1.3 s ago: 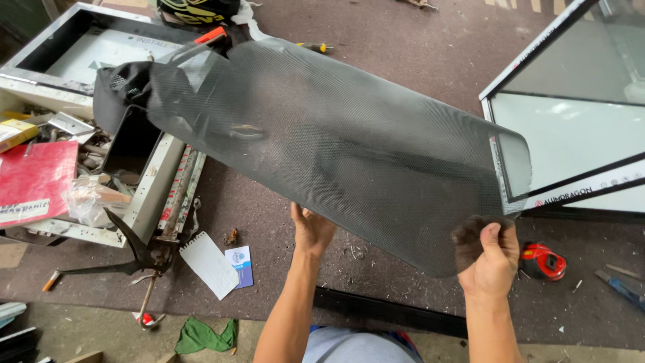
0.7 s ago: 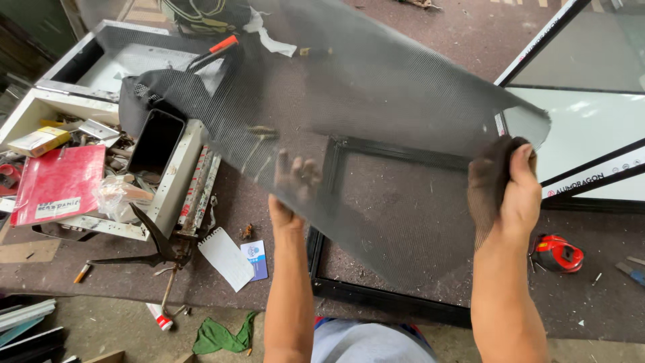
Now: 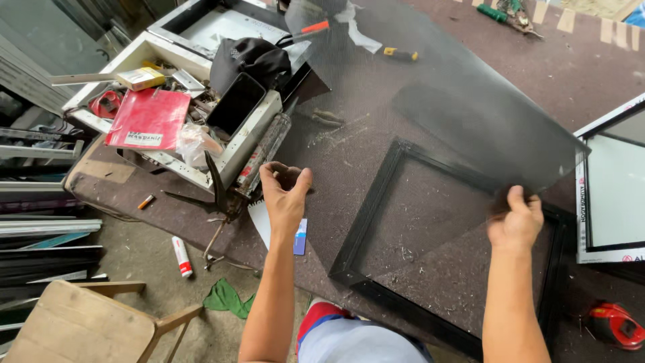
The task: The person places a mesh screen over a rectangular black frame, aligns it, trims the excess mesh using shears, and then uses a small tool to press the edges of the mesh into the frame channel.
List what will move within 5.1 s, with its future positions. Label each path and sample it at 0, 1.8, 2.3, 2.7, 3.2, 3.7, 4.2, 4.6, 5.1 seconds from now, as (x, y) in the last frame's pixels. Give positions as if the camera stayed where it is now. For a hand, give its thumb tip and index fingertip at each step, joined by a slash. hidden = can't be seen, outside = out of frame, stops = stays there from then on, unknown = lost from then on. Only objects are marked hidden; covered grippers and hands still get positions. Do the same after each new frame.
gray mesh screen sheet: (408, 131) (506, 65) (471, 76) (444, 85) (414, 94) (368, 120) (375, 152) (384, 203) (375, 202)
rectangular black frame: (453, 247) (453, 247) (382, 251) (382, 259) (414, 258) stops
left hand: (306, 171)/(286, 169) outside unknown

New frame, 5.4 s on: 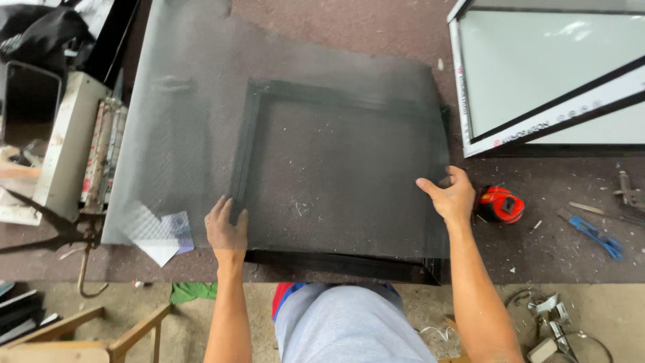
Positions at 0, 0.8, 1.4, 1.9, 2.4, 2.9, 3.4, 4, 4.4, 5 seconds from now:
gray mesh screen sheet: (277, 149) (275, 149) (257, 148) (251, 144) (248, 148) (246, 150) (254, 145) (268, 135) (260, 132) (256, 134)
left hand: (244, 213)/(228, 200) (354, 237)/(352, 214) (410, 213)/(408, 175) (407, 212)/(406, 177) (407, 213)/(406, 179) (405, 214)/(403, 180) (403, 214)/(404, 180) (406, 211)/(406, 177) (408, 206)/(407, 172) (409, 205)/(406, 171)
right hand: (420, 181)/(449, 169) (412, 191)/(445, 179) (425, 201)/(434, 188) (448, 213)/(459, 205) (426, 213)/(444, 215) (415, 207)/(442, 206) (413, 213)/(448, 209) (423, 177)/(450, 171) (424, 155)/(453, 154) (425, 121)/(452, 124)

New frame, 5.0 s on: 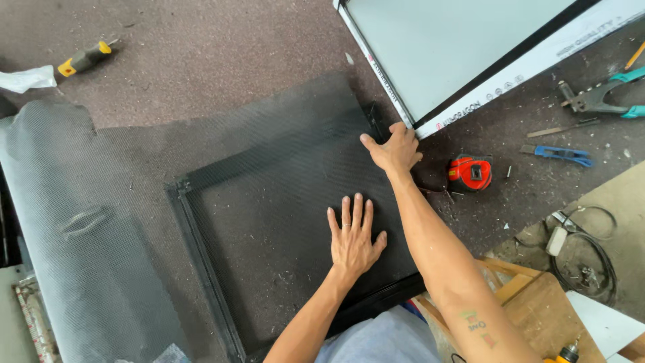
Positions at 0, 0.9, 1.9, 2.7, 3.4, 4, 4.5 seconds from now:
gray mesh screen sheet: (207, 232) (211, 239) (177, 244) (230, 265) (215, 260) (220, 255) (222, 255)
left hand: (384, 233)/(367, 200) (381, 231)/(364, 200) (301, 265)/(293, 246) (299, 273)/(271, 246) (359, 241)/(341, 208) (352, 234)/(345, 204) (352, 234)/(344, 204)
right hand: (365, 139)/(393, 130) (358, 143)/(388, 130) (336, 241)/(347, 215) (371, 244)/(379, 233) (369, 229)/(371, 206) (375, 210)/(382, 197) (377, 201)/(382, 195)

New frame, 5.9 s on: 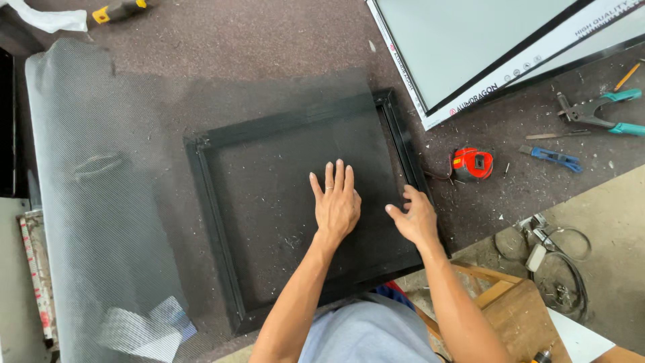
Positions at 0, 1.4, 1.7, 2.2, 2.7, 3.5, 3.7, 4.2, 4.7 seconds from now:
gray mesh screen sheet: (222, 202) (269, 208) (266, 198) (255, 186) (250, 186) (231, 178) (234, 187) (218, 216) (228, 213)
left hand: (352, 191)/(346, 166) (257, 292)/(250, 270) (232, 314)/(232, 285) (235, 312)/(226, 282) (237, 325)/(234, 290) (230, 333)/(236, 302) (231, 333)/(235, 303) (237, 334)/(239, 306) (245, 335)/(243, 310)
right hand: (389, 205)/(407, 183) (408, 185)/(418, 172) (413, 176)/(420, 162) (410, 172)/(417, 157) (405, 176)/(413, 163) (395, 181)/(403, 170) (388, 187)/(392, 178) (345, 216)/(365, 189) (344, 218)/(365, 192)

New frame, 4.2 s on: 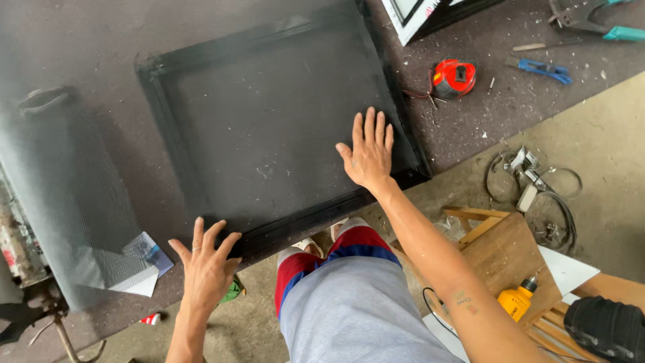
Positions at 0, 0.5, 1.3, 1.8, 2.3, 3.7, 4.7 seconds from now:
gray mesh screen sheet: (207, 146) (217, 142) (223, 139) (224, 124) (222, 126) (210, 136) (207, 136)
left hand: (239, 259)/(238, 234) (247, 261)/(243, 238) (247, 261)/(244, 238) (249, 258)/(245, 235) (249, 259)/(245, 238) (246, 261)/(242, 239) (285, 205)/(266, 185)

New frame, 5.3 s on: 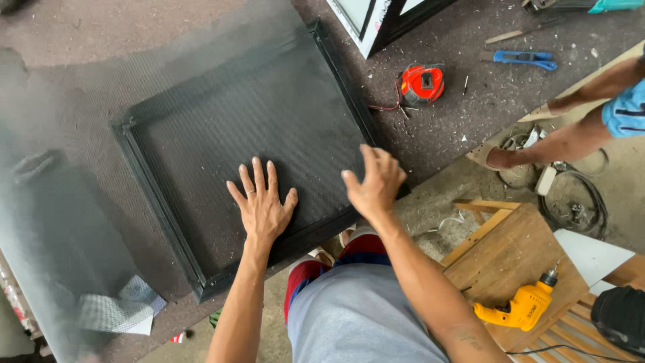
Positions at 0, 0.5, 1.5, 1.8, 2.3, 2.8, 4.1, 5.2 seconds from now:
gray mesh screen sheet: (176, 176) (167, 174) (168, 175) (178, 166) (173, 170) (169, 163) (160, 155) (154, 163)
left hand: (293, 190)/(268, 163) (292, 192)/(265, 164) (301, 194)/(296, 164) (301, 193)/(295, 164) (291, 192)/(281, 164) (170, 279)/(165, 239) (166, 266)/(166, 240) (167, 262)/(170, 236)
right hand: (343, 173)/(361, 144) (364, 165)/(377, 146) (368, 174)/(385, 151) (366, 174)/(382, 153) (367, 175)/(379, 156) (353, 172)/(366, 151) (357, 168)/(365, 157) (355, 163)/(362, 152)

